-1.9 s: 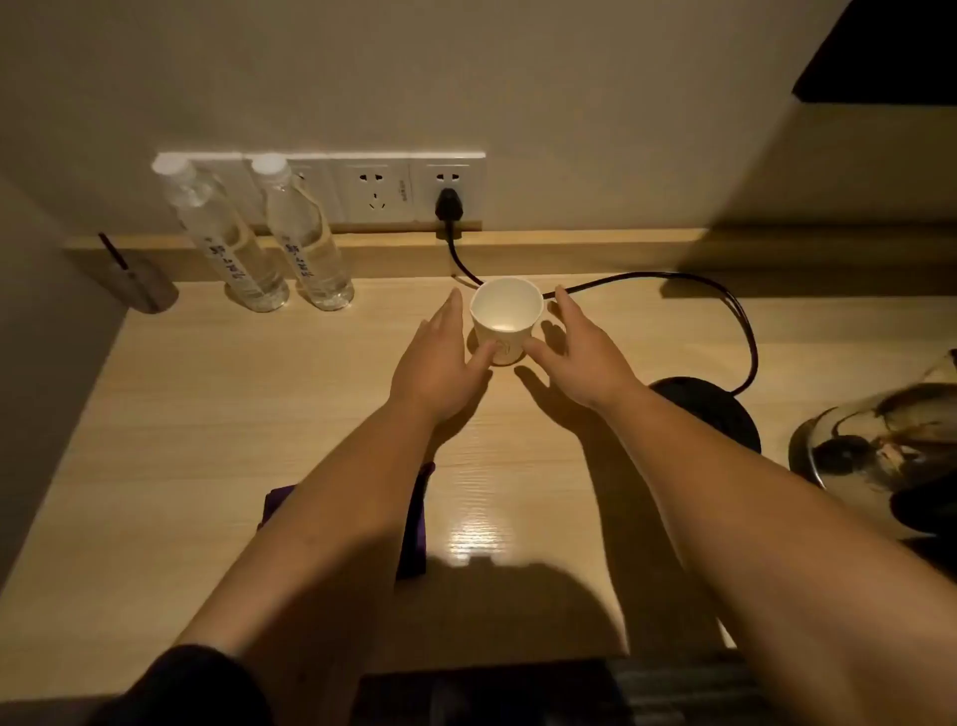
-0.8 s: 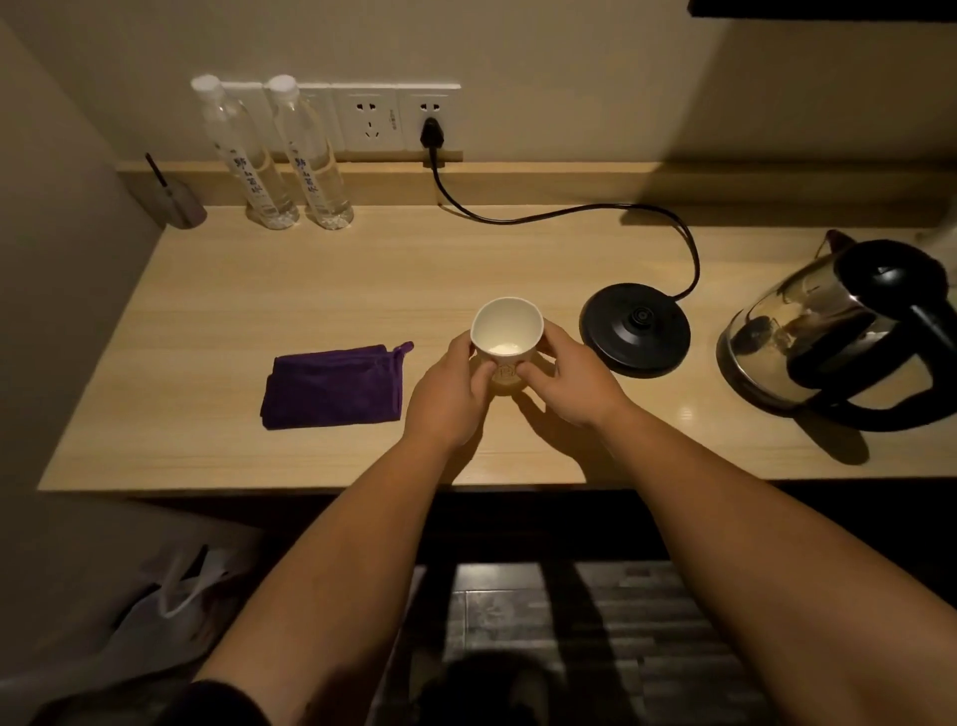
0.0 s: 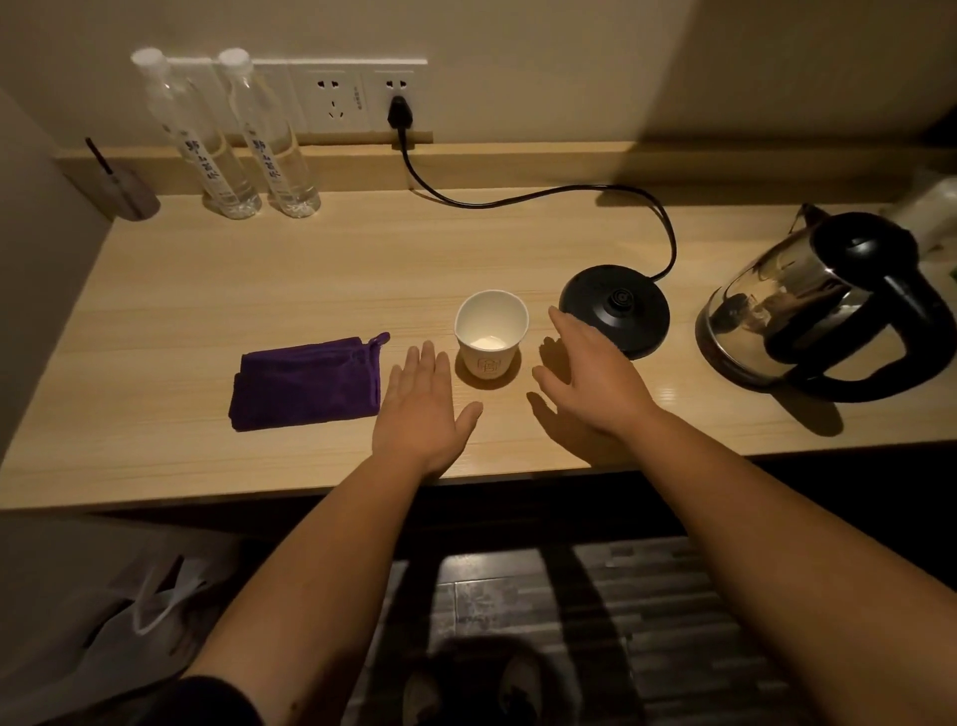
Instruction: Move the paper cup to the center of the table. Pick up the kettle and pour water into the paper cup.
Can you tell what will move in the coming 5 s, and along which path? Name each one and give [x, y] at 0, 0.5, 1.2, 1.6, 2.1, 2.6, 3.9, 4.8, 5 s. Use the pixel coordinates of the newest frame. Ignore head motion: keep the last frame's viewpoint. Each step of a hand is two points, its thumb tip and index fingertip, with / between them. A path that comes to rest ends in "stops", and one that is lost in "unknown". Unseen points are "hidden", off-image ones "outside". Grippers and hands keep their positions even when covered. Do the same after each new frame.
steel electric kettle with black handle: [819, 307] [819, 307] [796, 278] [649, 303] [639, 319] [645, 298] [659, 277] stops
right hand: [533, 364]/[551, 304] [758, 295]/[784, 250] [907, 293]/[938, 287] [730, 275]/[757, 239] [630, 276]/[627, 212] [590, 254]/[588, 199] [587, 232]/[584, 185] stops

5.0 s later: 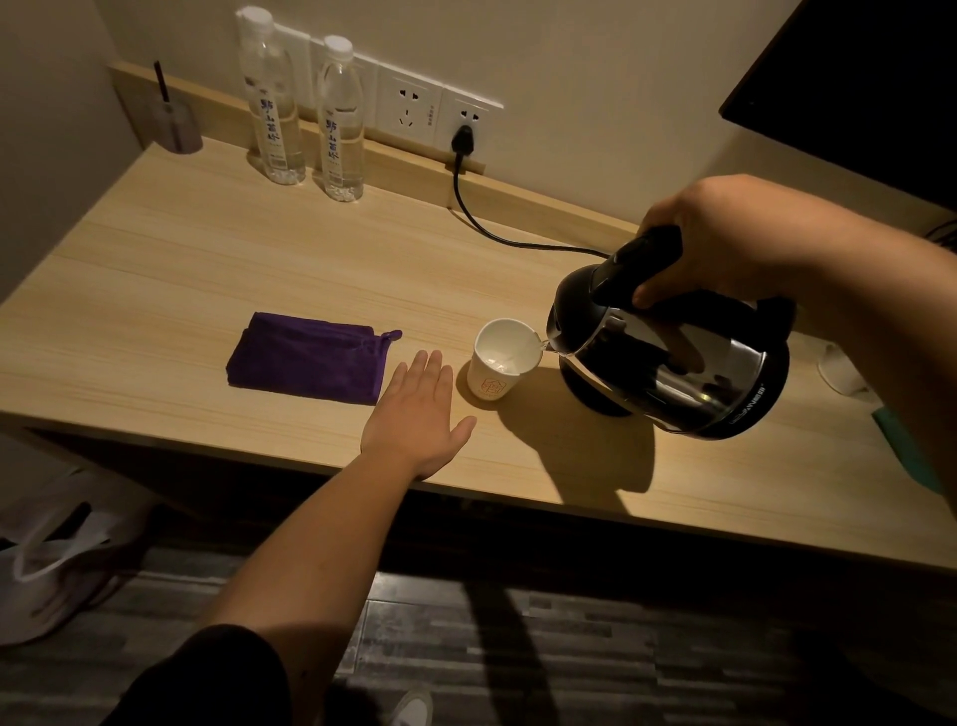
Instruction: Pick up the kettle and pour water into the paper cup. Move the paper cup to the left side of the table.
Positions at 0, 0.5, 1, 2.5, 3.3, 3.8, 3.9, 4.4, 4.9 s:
white paper cup: [504, 356] [504, 356] [504, 356] [504, 356] [504, 356] [504, 356] [504, 356] [499, 284] [490, 232]
steel electric kettle with black handle: [668, 347] [672, 348] [670, 343] [740, 407] [738, 416] stops
left hand: [471, 410]/[445, 357] [471, 411]/[445, 357] [472, 410]/[445, 357] [472, 412]/[444, 362] [472, 412]/[445, 364] [474, 393]/[449, 348] [479, 386]/[466, 339] [480, 303]/[478, 271] [474, 247]/[469, 221]
right hand: [628, 292]/[631, 252] [631, 293]/[634, 256] [618, 293]/[621, 255] [826, 433]/[849, 429] [803, 448]/[836, 445] [544, 411]/[559, 380] [523, 396]/[544, 366] [500, 312]/[514, 278] [489, 257]/[502, 227]

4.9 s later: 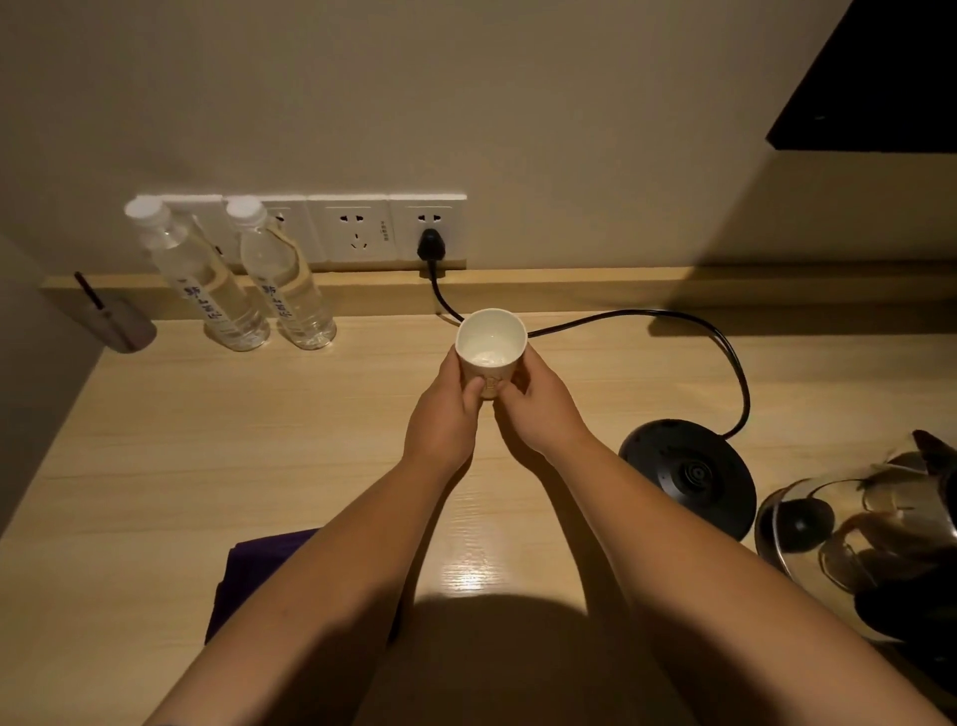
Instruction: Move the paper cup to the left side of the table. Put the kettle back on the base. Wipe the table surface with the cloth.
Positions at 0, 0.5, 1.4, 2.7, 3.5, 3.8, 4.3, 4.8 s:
steel electric kettle with black handle: [875, 546] [875, 546] [875, 546] [716, 424] [692, 419] [688, 415] [691, 424] [691, 424]
left hand: [475, 375]/[463, 340] [487, 403]/[448, 363] [567, 589]/[518, 522] [570, 590]/[520, 520] [567, 590]/[519, 520] [568, 589]/[519, 519] [556, 601]/[503, 523] [360, 660]/[296, 584]
right hand: [497, 381]/[504, 335] [513, 394]/[539, 340] outside [902, 510]/[928, 473] [866, 509]/[890, 458] [870, 508]/[904, 448] [873, 521]/outside [484, 628]/[501, 511]

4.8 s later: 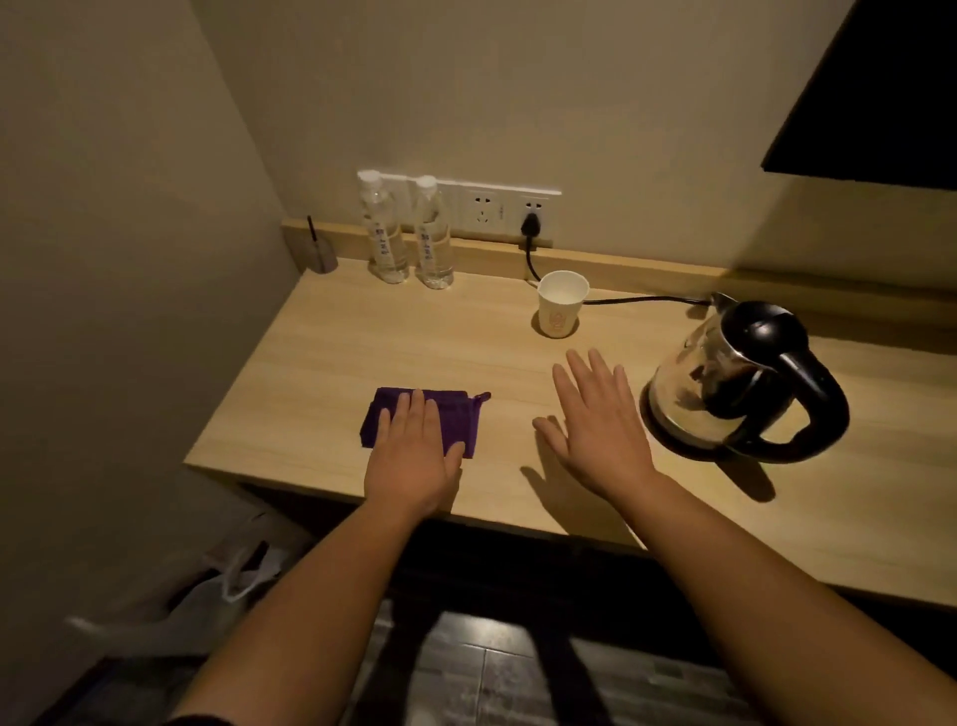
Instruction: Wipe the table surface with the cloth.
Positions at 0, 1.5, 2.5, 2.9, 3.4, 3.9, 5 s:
purple cloth: [425, 419] [404, 481] [303, 355] [343, 490] [387, 322] [362, 300] [460, 373]
left hand: [458, 435]/[426, 392] [223, 402]/[206, 423] [216, 407]/[221, 427] [216, 402]/[215, 422] [232, 396]/[211, 422] [237, 397]/[216, 426] [299, 415]/[262, 411]
right hand: [535, 413]/[555, 360] [387, 497]/[356, 451] [274, 383]/[264, 358] [290, 538]/[290, 509] [363, 293]/[363, 310] [334, 320]/[330, 296] [440, 328]/[437, 345]

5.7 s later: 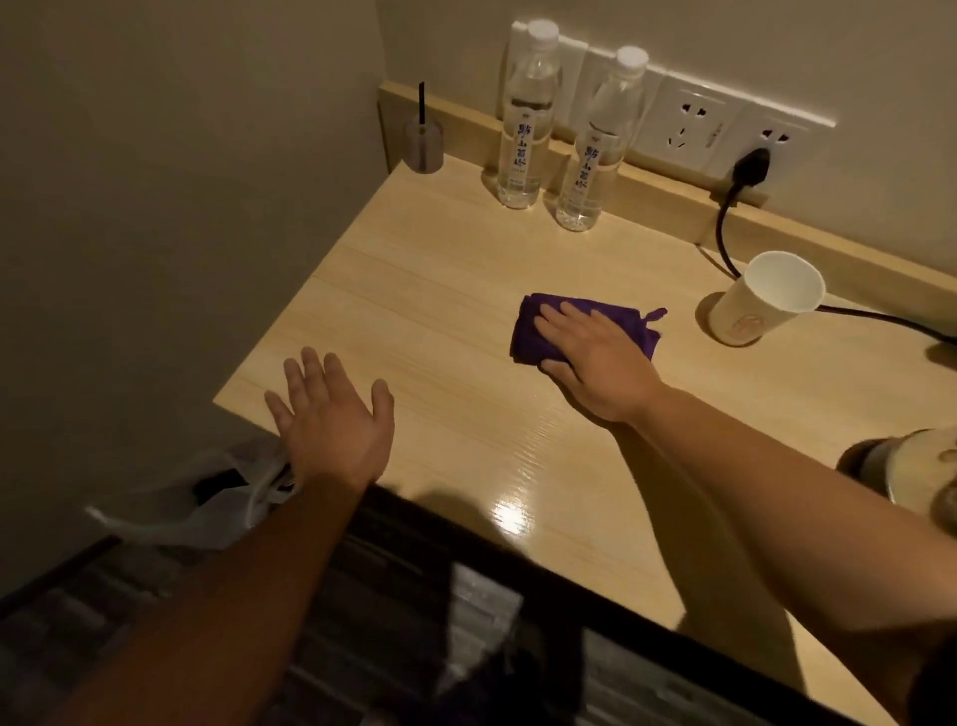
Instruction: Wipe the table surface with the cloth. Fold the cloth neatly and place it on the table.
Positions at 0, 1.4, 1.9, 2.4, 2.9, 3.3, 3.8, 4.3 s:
purple cloth: [583, 332] [712, 368] [759, 566] outside outside [413, 702] [485, 338] [473, 425]
left hand: [375, 383]/[323, 356] [468, 404]/[414, 370] [468, 405]/[413, 370] [489, 441]/[451, 404] outside/[587, 647] [373, 672]/[402, 638] [396, 330]/[414, 320] [402, 438]/[415, 420]
right hand: [544, 360]/[538, 319] [670, 388]/[670, 341] [715, 599]/[702, 533] outside outside outside/[477, 637] [569, 383]/[568, 369] [502, 479]/[513, 483]

